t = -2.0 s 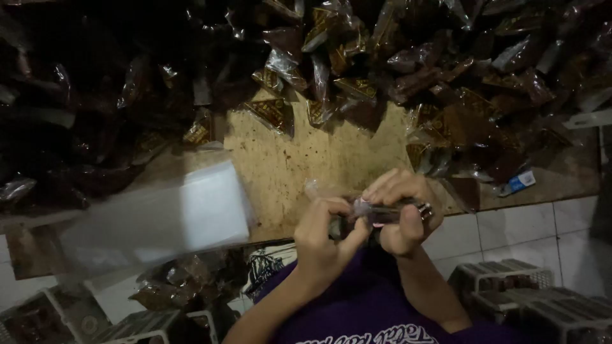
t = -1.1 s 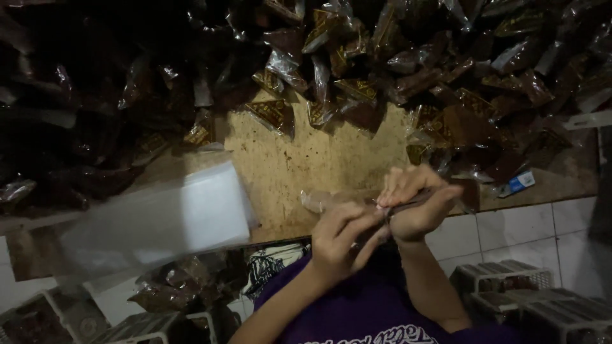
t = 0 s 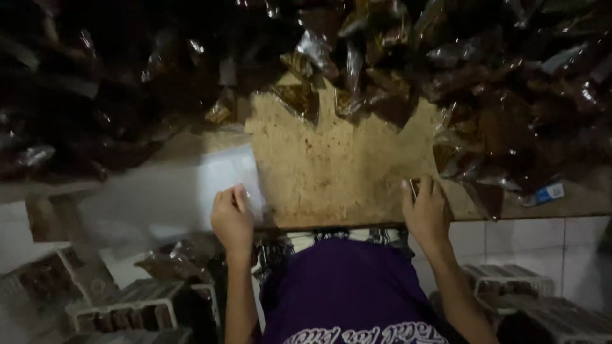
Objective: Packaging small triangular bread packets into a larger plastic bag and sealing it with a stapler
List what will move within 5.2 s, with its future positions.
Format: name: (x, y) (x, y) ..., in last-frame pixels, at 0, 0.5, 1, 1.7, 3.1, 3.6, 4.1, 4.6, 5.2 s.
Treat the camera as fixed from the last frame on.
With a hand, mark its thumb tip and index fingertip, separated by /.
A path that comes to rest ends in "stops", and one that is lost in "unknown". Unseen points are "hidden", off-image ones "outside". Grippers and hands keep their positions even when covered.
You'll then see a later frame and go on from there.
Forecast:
small stapler: (413, 189) (419, 202) stops
long clear plastic bag: (177, 199) (163, 203) (178, 199) (249, 171) (268, 167) (265, 167) (268, 158) (281, 154) (282, 160)
triangular bread packet: (392, 109) (392, 109) (381, 119) (367, 144) stops
triangular bread packet: hidden hidden hidden hidden (464, 164) (455, 149) (363, 181) (363, 181) (355, 192)
left hand: (244, 188)/(243, 197) (204, 196)/(197, 204) (230, 186)/(228, 186) (325, 193)/(319, 198) (353, 199)/(332, 191) (334, 187)/(321, 192) (326, 198)/(317, 190) (318, 194)/(313, 189) (304, 199)/(303, 197)
right hand: (404, 185)/(419, 184) (499, 118)/(527, 122) (362, 127)/(392, 108) (398, 154)/(419, 130) (481, 140)/(467, 152) (417, 149)/(465, 140) (342, 193)/(352, 178) (344, 191)/(350, 167) (356, 209)/(354, 171)

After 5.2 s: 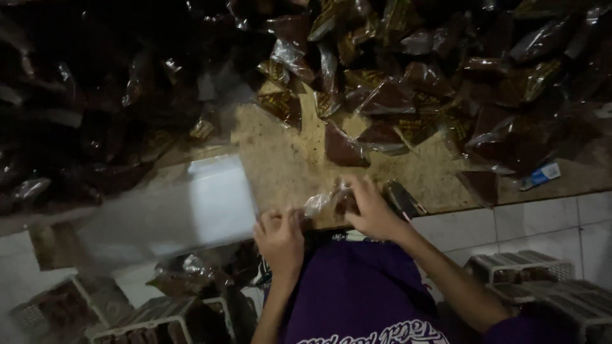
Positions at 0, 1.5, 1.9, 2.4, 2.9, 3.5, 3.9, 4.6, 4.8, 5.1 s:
long clear plastic bag: (268, 177) (289, 185) (281, 187) (274, 184) (266, 175) (266, 163) (269, 158) (281, 160) (288, 163) (283, 168)
triangular bread packet: (341, 146) (343, 157) (338, 173) (334, 186) hidden hidden hidden hidden hidden hidden
triangular bread packet: (282, 106) (282, 125) (303, 191) (299, 184) hidden hidden hidden hidden hidden hidden
triangular bread packet: (342, 199) (308, 203) hidden hidden hidden hidden hidden hidden hidden hidden
left hand: (294, 211)/(293, 210) (283, 131)/(279, 118) (337, 211)/(299, 177) (341, 223)/(318, 176) (315, 204)/(307, 175) (298, 189)/(281, 187) (289, 174)/(285, 195) (314, 160)/(295, 141) (327, 170)/(317, 152) (364, 117)/(376, 94)
right hand: (348, 214)/(340, 178) (329, 180)/(343, 146) (333, 193)/(333, 164) (324, 207)/(338, 177) (330, 195)/(319, 178) (316, 185)/(314, 173) (319, 187)/(321, 184) (321, 190)/(314, 172) (361, 155)/(367, 136) (367, 179)/(376, 143)

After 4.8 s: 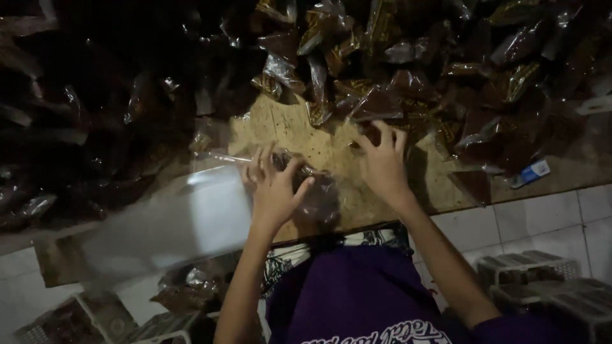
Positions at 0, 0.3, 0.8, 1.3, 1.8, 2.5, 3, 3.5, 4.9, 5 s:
long clear plastic bag: (282, 174) (277, 179) (278, 178) (274, 164) (279, 171) (297, 156) (294, 162) (294, 162) (295, 158) (289, 154)
triangular bread packet: (369, 135) (368, 147) (348, 150) (317, 199) (311, 180) hidden hidden hidden hidden hidden
triangular bread packet: (405, 128) (405, 128) (405, 128) (405, 128) (405, 128) (405, 128) (408, 118) (375, 144) (351, 172) hidden
left hand: (318, 179)/(308, 162) (353, 126)/(363, 103) (323, 197)/(322, 167) (298, 210)/(297, 208) (329, 207)/(327, 204) (316, 164)/(298, 142) (347, 135)/(358, 116) (332, 147)/(338, 146) (341, 199)/(348, 181) (336, 189)/(333, 183)
right hand: (352, 163)/(357, 144) (360, 185)/(367, 150) (331, 158)/(345, 128) (326, 224)/(310, 198) (319, 198)/(316, 183) (338, 192)/(336, 175) (400, 143)/(384, 124) (367, 157)/(368, 126) (356, 186)/(351, 157) (349, 185)/(340, 168)

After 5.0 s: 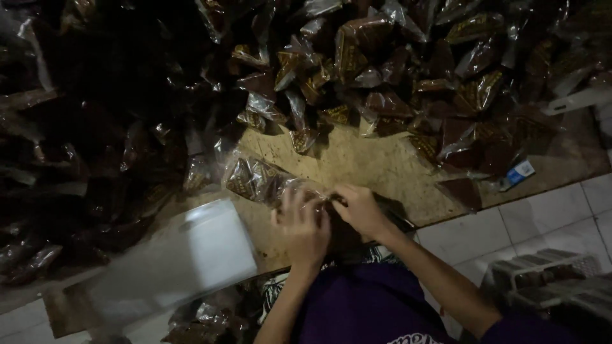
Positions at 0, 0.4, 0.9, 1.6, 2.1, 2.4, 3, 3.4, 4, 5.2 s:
long clear plastic bag: (271, 183) (268, 174) (269, 176) (276, 176) (278, 176) (279, 175) (291, 169) (308, 171) (325, 170) (378, 185)
triangular bread packet: hidden hidden hidden (428, 116) (402, 131) (394, 136) (380, 143) stops
triangular bread packet: (386, 104) (386, 104) (386, 104) (386, 104) (386, 104) (391, 93) (361, 193) (352, 220) (362, 180) hidden
left hand: (325, 208)/(321, 203) (303, 202)/(293, 208) (285, 211)/(290, 213) (323, 231)/(321, 219) (324, 221)/(322, 212) (330, 215)/(323, 218) (333, 223)/(329, 217) (347, 222)/(345, 217) (365, 207)/(361, 200) (379, 217)/(366, 148)
right hand: (338, 203)/(327, 188) (329, 212)/(327, 209) (331, 219)/(329, 206) (422, 115)/(436, 102) (398, 132)/(398, 129) (366, 103)/(387, 83) (345, 206)/(360, 173) (360, 243)/(345, 218) (369, 191)/(363, 172) (388, 182)/(369, 182)

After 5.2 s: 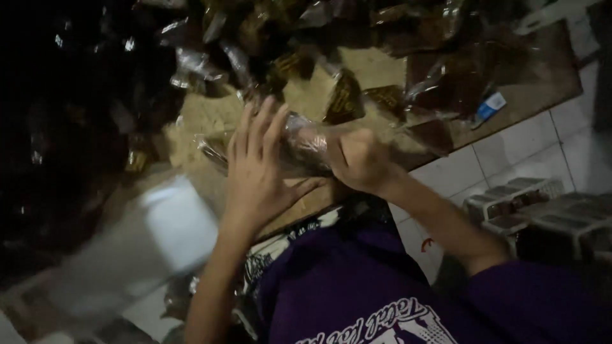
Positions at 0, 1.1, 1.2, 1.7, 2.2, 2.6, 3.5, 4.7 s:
small stapler: hidden hidden hidden hidden hidden hidden (305, 222) (301, 147)
long clear plastic bag: (287, 148) (286, 208) (274, 231) (248, 233) (243, 233) (252, 227) (250, 218) outside
left hand: (323, 183)/(289, 111) (272, 232)/(265, 230) (274, 248)/(254, 232) (260, 252)/(255, 246) (260, 247)/(254, 254) (276, 241)/(259, 235) (285, 225)/(265, 220) (134, 340)/outside
right hand: (321, 144)/(304, 148) (307, 175)/(314, 185) (289, 199)/(300, 211) (263, 238)/(264, 231) (270, 256)/(273, 250) (290, 177)/(287, 169) (317, 244)/(296, 210) (300, 146)/(309, 151)

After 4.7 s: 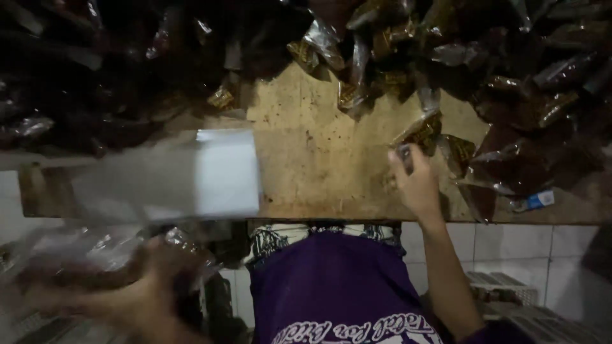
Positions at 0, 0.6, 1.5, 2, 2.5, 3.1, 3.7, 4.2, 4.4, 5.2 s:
small stapler: (405, 156) (423, 172) stops
long clear plastic bag: hidden (191, 172) (193, 170) (196, 161) (191, 177) (214, 175) (246, 146) (265, 148) (270, 147) (220, 158)
triangular bread packet: hidden hidden hidden (342, 128) (338, 151) (338, 151) (313, 180) hidden hidden hidden
triangular bread packet: hidden hidden hidden hidden (373, 140) (372, 160) (351, 163) (350, 177) (327, 195) (308, 168)
left hand: (155, 235)/(43, 282) (273, 173)/(271, 179) (309, 166)/(285, 175) (276, 163)/(269, 177) (297, 180)/(289, 179) (312, 185)/(299, 184) (320, 185)/(309, 175) (305, 190)/(306, 190) (308, 189)/(311, 181) (321, 196)/(316, 193)
right hand: (393, 153)/(395, 162) (414, 170)/(424, 178) unknown

